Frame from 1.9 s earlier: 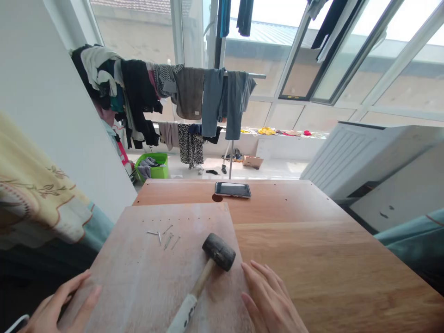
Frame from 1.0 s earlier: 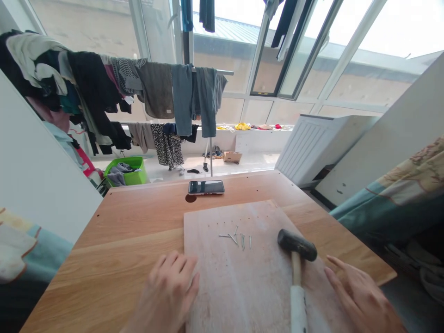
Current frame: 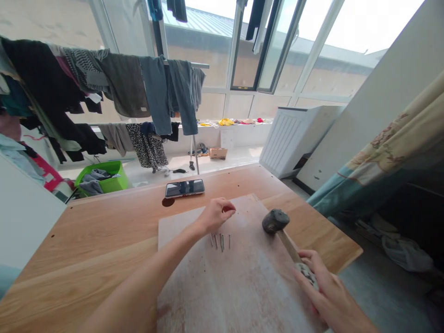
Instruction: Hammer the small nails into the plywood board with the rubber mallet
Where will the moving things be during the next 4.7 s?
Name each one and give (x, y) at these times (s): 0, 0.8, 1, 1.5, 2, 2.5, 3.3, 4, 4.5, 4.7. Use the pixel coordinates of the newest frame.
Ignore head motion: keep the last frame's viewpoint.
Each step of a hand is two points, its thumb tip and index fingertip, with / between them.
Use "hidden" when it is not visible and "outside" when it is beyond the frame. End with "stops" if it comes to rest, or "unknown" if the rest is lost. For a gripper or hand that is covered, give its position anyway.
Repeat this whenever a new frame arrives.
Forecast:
rubber mallet: (289, 246) (290, 246) (285, 238) (273, 221) (273, 221) (271, 224) (282, 239) (284, 240) (273, 230) (264, 225)
small metal nail: (232, 212) (248, 208) stops
small metal nail: (230, 241) (230, 241) (230, 241) (230, 241) (230, 241) (230, 241) (236, 224) (240, 211) stops
left hand: (234, 212)/(236, 214) (248, 210)/(251, 206) (249, 211)/(251, 208) (250, 212)/(249, 208) (250, 211)/(249, 208) (249, 211)/(251, 208) (231, 240)/(239, 243) (236, 213)/(243, 212) (240, 213)/(243, 208) (240, 213)/(243, 205)
right hand: (292, 266)/(293, 258) (286, 259)/(281, 245) (280, 244)/(274, 234) (269, 228)/(266, 214) (268, 227)/(264, 214) (268, 230)/(264, 215) (278, 245)/(276, 232) (280, 246)/(277, 235) (270, 237)/(266, 221) (261, 232)/(256, 219)

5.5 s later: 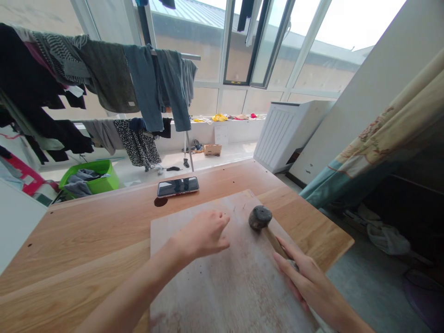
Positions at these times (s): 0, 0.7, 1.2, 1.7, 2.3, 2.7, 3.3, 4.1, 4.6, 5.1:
rubber mallet: (274, 242) (277, 244) (277, 244) (277, 244) (274, 242) (253, 228) (251, 232) (260, 245) stops
small metal nail: hidden hidden (235, 226) (229, 215) (225, 212) stops
left hand: (222, 236)/(223, 233) (227, 246)/(241, 251) (235, 228)/(241, 231) (229, 217)/(232, 218) (224, 213)/(228, 209) (225, 213)/(228, 206) (218, 215)/(221, 211) (210, 220)/(216, 220) (216, 216)/(221, 216) (217, 216)/(220, 217)
right hand: (274, 253)/(270, 237) (276, 253)/(271, 237) (276, 253)/(271, 237) (277, 254)/(271, 238) (273, 252)/(269, 236) (249, 235)/(245, 220) (248, 240)/(245, 225) (259, 254)/(256, 241) (259, 255)/(253, 242) (255, 252)/(251, 238)

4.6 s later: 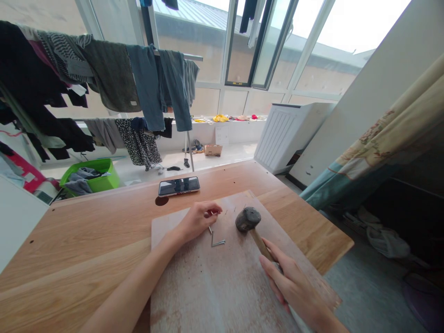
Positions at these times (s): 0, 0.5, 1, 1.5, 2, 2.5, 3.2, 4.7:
rubber mallet: (261, 245) (259, 242) (238, 230) (239, 231) (251, 244) (251, 242) (241, 238) (248, 239)
small metal nail: (210, 229) (210, 229) (210, 229) (210, 229) (208, 222) (207, 216) (207, 218) hidden
small metal nail: (212, 239) (212, 239) (212, 239) (212, 239) (212, 239) (212, 239) (212, 239) (204, 224)
left hand: (216, 216)/(222, 216) (218, 215)/(221, 216) (217, 216)/(220, 209) (217, 215)/(221, 205) (203, 227)/(212, 221) (203, 217)/(209, 216) (206, 220)/(209, 220) (199, 229)/(207, 229)
right hand: (260, 254)/(254, 242) (256, 252)/(251, 238) (235, 237)/(231, 224) (236, 240)/(233, 226) (249, 253)/(245, 238) (250, 252)/(247, 238) (238, 246)/(234, 231) (245, 248)/(243, 232)

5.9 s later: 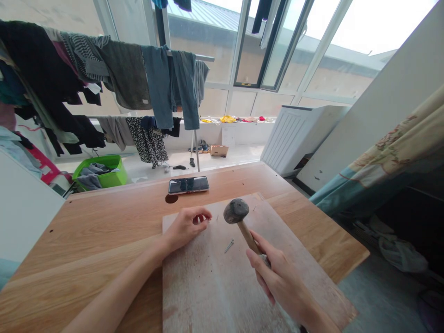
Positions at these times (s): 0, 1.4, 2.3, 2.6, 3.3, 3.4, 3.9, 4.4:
rubber mallet: (249, 238) (231, 239) (256, 240) (256, 240) (242, 238) (239, 237) (222, 240) (222, 242)
small metal nail: (229, 245) hidden hidden (221, 228) (200, 223) stops
left hand: (206, 221)/(210, 222) (204, 223)/(210, 216) (237, 256)/(240, 256) (213, 234)/(221, 236) (199, 222)/(202, 223) (199, 224)/(203, 224) (197, 225)/(201, 220) (197, 226)/(202, 216)
right hand: (247, 248)/(242, 233) (227, 249)/(224, 234) (255, 251)/(251, 234) (254, 249)/(249, 234) (239, 249)/(234, 233) (237, 248)/(232, 232) (218, 252)/(214, 235) (221, 253)/(217, 235)

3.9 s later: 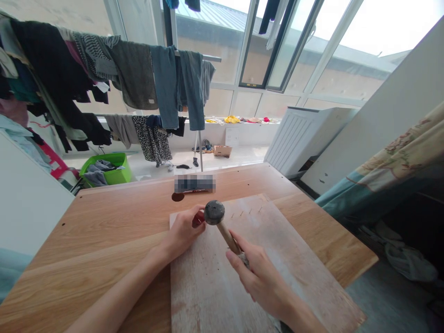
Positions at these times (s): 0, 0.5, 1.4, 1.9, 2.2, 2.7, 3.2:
rubber mallet: (229, 240) (229, 241) (257, 241) (240, 240) (236, 239) (223, 241) (224, 240)
left hand: (203, 223)/(207, 218) (203, 224)/(208, 215) (198, 225)/(202, 225) (196, 223)/(197, 224) (197, 226)/(200, 227) (195, 226)/(200, 222) (196, 224)/(200, 219)
right hand: (226, 250)/(221, 234) (229, 252)/(224, 235) (255, 252)/(250, 236) (238, 250)/(232, 234) (234, 249)/(228, 233) (221, 253)/(216, 236) (220, 250)/(216, 234)

